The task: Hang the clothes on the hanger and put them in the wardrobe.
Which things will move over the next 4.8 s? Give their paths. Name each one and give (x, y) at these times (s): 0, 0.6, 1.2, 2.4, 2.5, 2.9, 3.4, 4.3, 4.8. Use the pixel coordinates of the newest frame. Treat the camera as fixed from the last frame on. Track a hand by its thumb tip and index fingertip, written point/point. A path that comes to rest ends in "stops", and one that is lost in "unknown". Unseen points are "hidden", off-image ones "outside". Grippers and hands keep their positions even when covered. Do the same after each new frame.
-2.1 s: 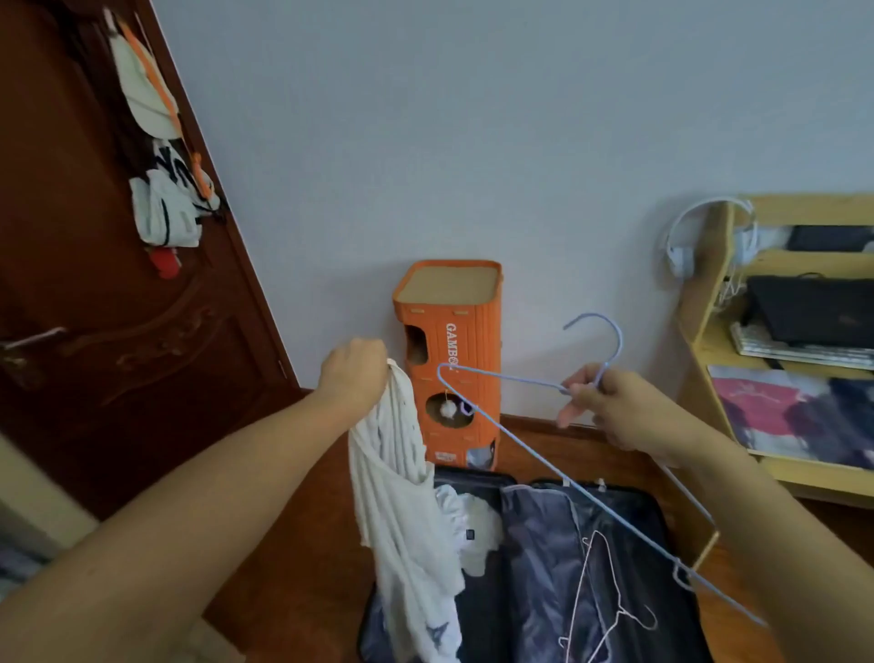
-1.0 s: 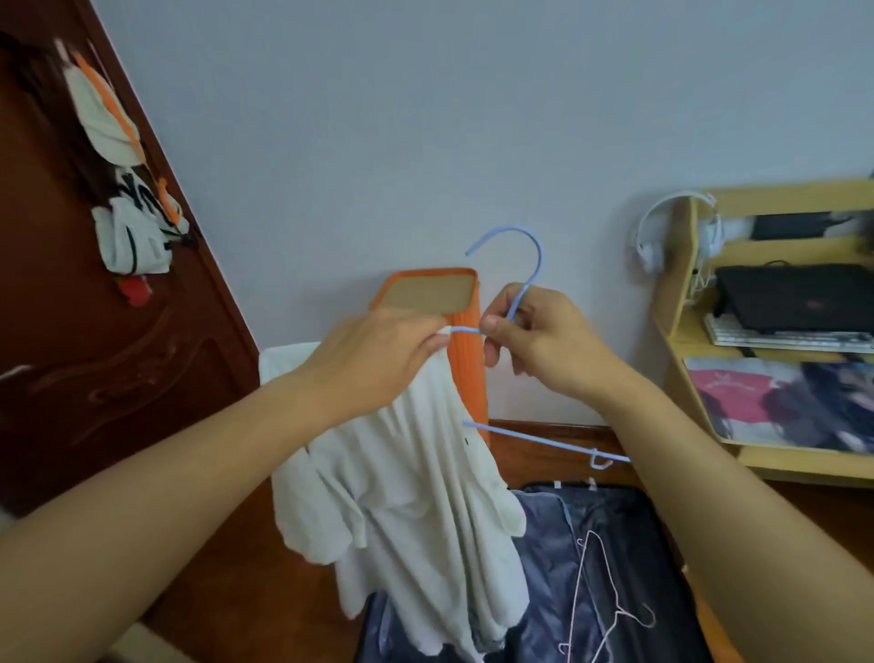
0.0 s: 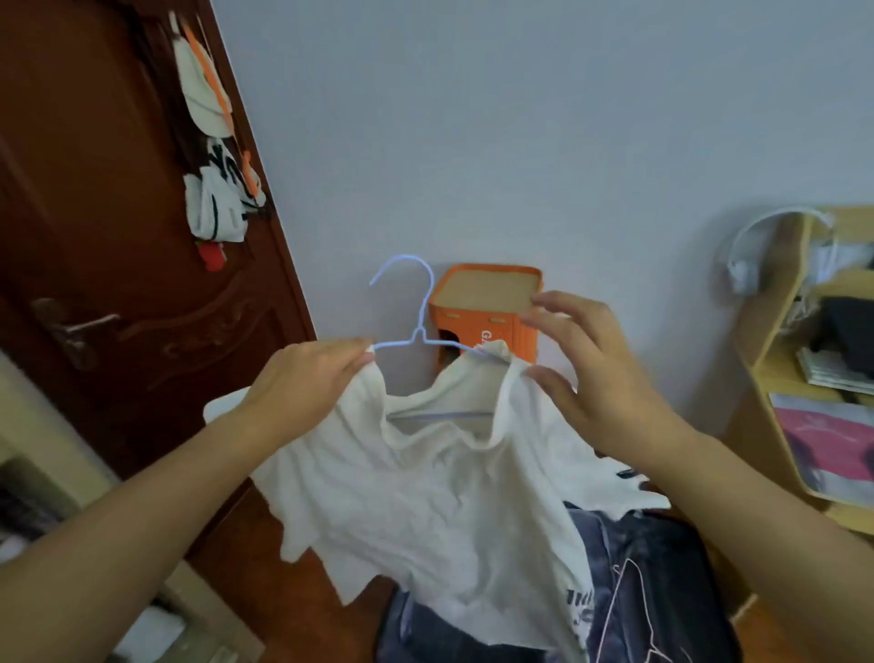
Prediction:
white T-shirt with dark print: (457, 499) (329, 465) (264, 504) outside outside hidden outside hidden hidden
lavender-blue hanger: (423, 369) (388, 310) (310, 353) outside outside hidden hidden hidden hidden
left hand: (374, 356)/(373, 342) (223, 382)/(184, 347) (225, 361)/(225, 367) outside outside unknown
right hand: (540, 358)/(531, 322) (459, 290)/(471, 306) (386, 325)/(406, 347) outside outside unknown

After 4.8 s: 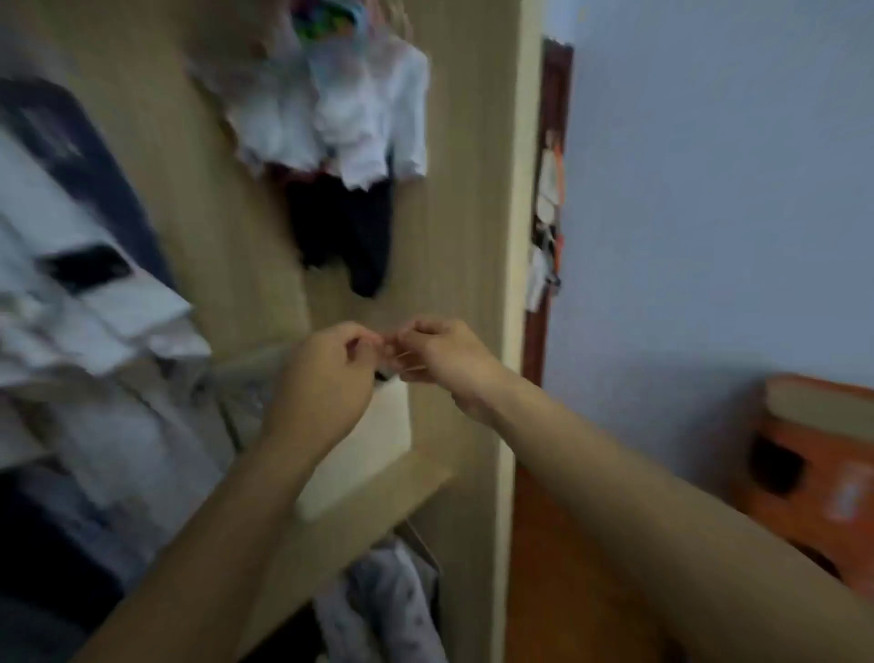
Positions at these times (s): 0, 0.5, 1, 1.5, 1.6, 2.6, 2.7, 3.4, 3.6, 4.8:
left hand: (369, 343)/(385, 357) outside outside outside outside outside outside outside outside outside
right hand: (404, 340)/(390, 346) outside outside outside outside outside outside outside outside outside

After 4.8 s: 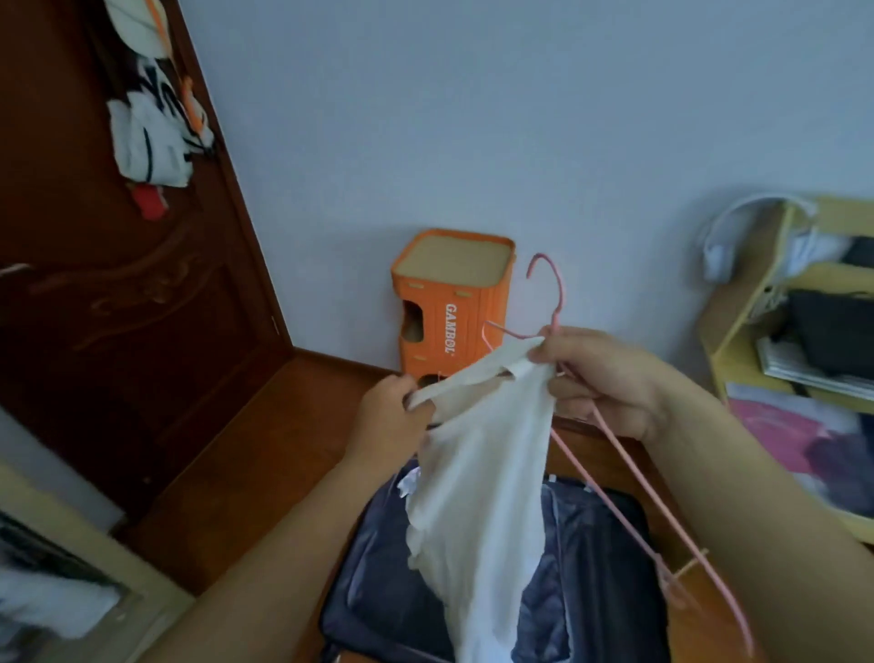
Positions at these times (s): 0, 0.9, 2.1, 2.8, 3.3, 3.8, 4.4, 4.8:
pink hanger: (594, 437) (619, 468) (651, 511) (617, 580) (553, 528) (592, 503) (573, 486) (539, 439)
white sleeveless top with black label: (485, 492) (477, 502) (482, 545) (396, 566) (466, 546) (507, 567) (492, 554) (531, 569)
left hand: (424, 400)/(408, 415) (381, 460)/(368, 440) (369, 538)/(383, 506) (411, 498)/(434, 403) (451, 500)/(479, 391) (470, 440)/(489, 400) (476, 426)/(487, 412) (568, 402)/(549, 414)
right hand: (529, 356)/(530, 350) (581, 395)/(609, 382) (620, 445)/(636, 435) (642, 572)/(640, 586) (559, 509)/(549, 519) (618, 468)/(604, 480) (605, 449)/(579, 458) (639, 403)/(625, 397)

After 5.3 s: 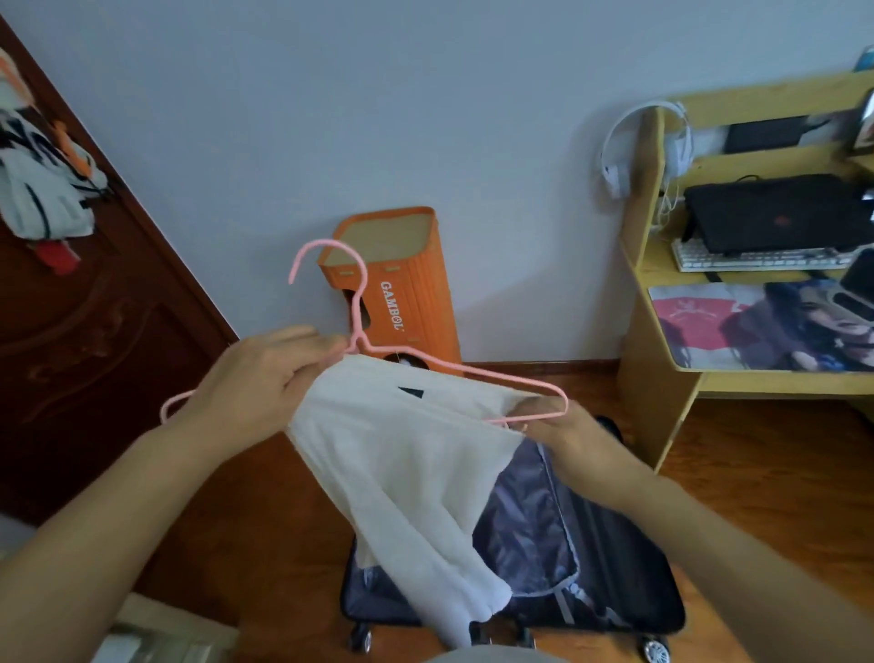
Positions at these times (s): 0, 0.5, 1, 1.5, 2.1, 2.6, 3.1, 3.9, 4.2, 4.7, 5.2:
pink hanger: (362, 376) (338, 394) (383, 357) (391, 299) (230, 321) (160, 286) (4, 329) outside hidden hidden hidden
white sleeveless top with black label: (410, 472) (451, 468) (461, 458) (405, 444) (327, 455) (225, 447) (149, 449) outside hidden hidden hidden
left hand: (333, 352)/(356, 338) (314, 381)/(333, 375) (361, 328)/(356, 312) (252, 304)/(260, 304) (137, 322)/(147, 315) (14, 403)/(17, 388) outside unknown
right hand: (524, 427)/(497, 426) (608, 383)/(597, 398) (482, 331)/(510, 341) (465, 261)/(480, 280) (349, 288)/(372, 294) (245, 273)/(268, 273) (126, 295)/(169, 295) unknown

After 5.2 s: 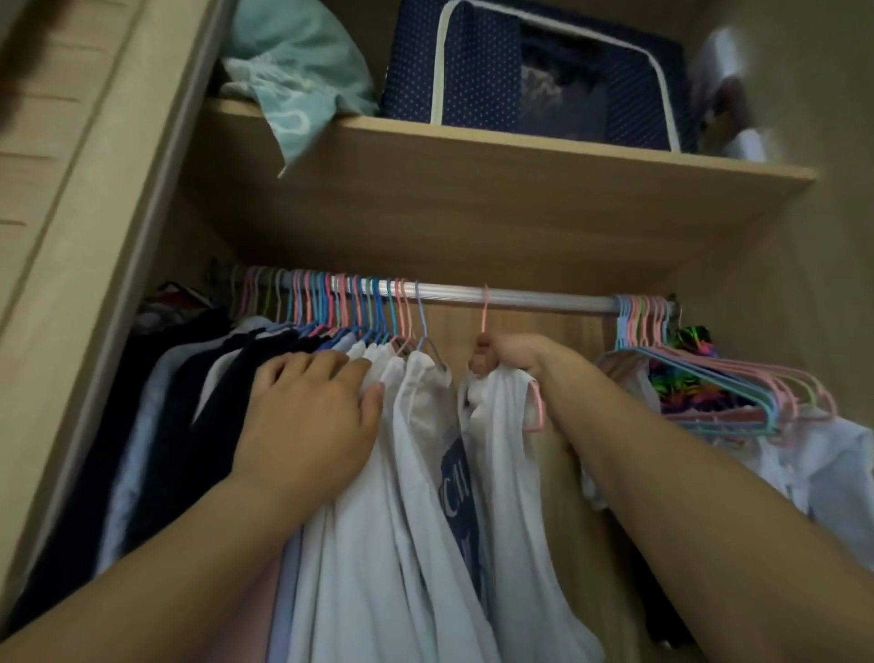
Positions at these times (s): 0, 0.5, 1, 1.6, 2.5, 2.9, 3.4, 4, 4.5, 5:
pink hanger: (489, 355) (431, 348) (431, 348) (431, 348) hidden hidden hidden hidden hidden hidden
white sleeveless top with black label: (519, 513) (475, 517) (475, 517) (475, 517) hidden hidden hidden hidden hidden hidden
turquoise hanger: hidden hidden (643, 377) (577, 337) hidden hidden hidden hidden hidden hidden
left hand: (372, 386)/(359, 383) (444, 404)/(424, 392) (421, 421)/(412, 414) (523, 602)/(517, 563) unknown
right hand: (473, 370)/(473, 351) (514, 371)/(508, 357) (690, 360)/(677, 349) (625, 331)/(622, 318) unknown

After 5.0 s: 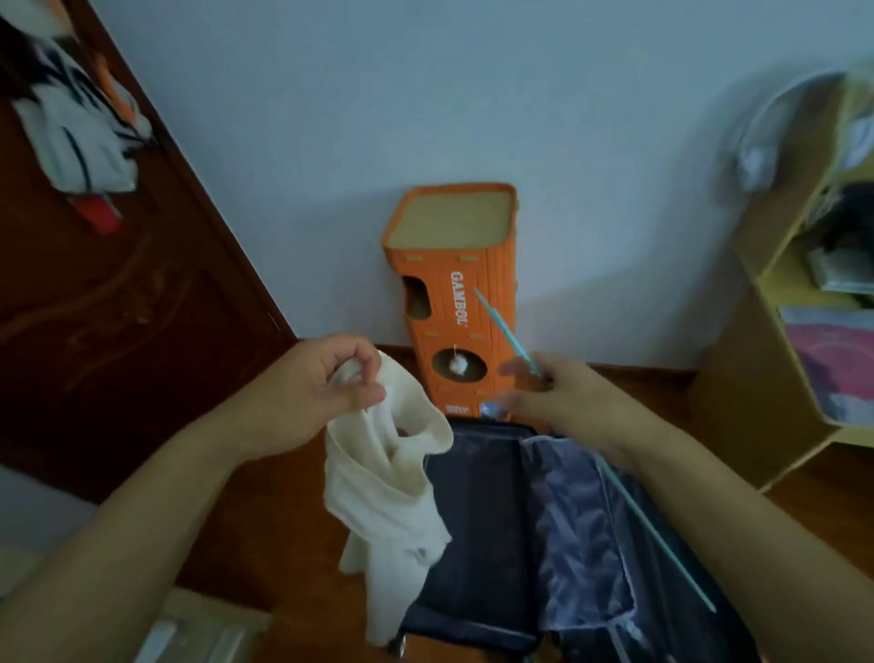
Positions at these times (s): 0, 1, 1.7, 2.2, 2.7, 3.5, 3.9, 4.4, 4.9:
turquoise hanger: (574, 431) (758, 362) (731, 530) (647, 525) (731, 489) (562, 372) (373, 444) (453, 412) (498, 383)
cream sleeveless top: (386, 485) (536, 513) (427, 585) outside outside (477, 618) (473, 629) outside (422, 626)
left hand: (384, 389)/(371, 388) (287, 359)/(325, 349) (419, 406)/(463, 383) (436, 367)/(491, 309) (420, 403)/(390, 406) (457, 290)/(398, 353) (296, 456)/(271, 447) (363, 379)/(340, 386) (170, 419)/(184, 378)
right hand: (492, 400)/(498, 384) (676, 324)/(672, 317) (746, 435)/(770, 489) (669, 431)/(664, 464) (814, 376)/(803, 427) (543, 527)/(530, 485) (791, 480)/(712, 456) (601, 359)/(627, 384) (602, 213)/(593, 279)

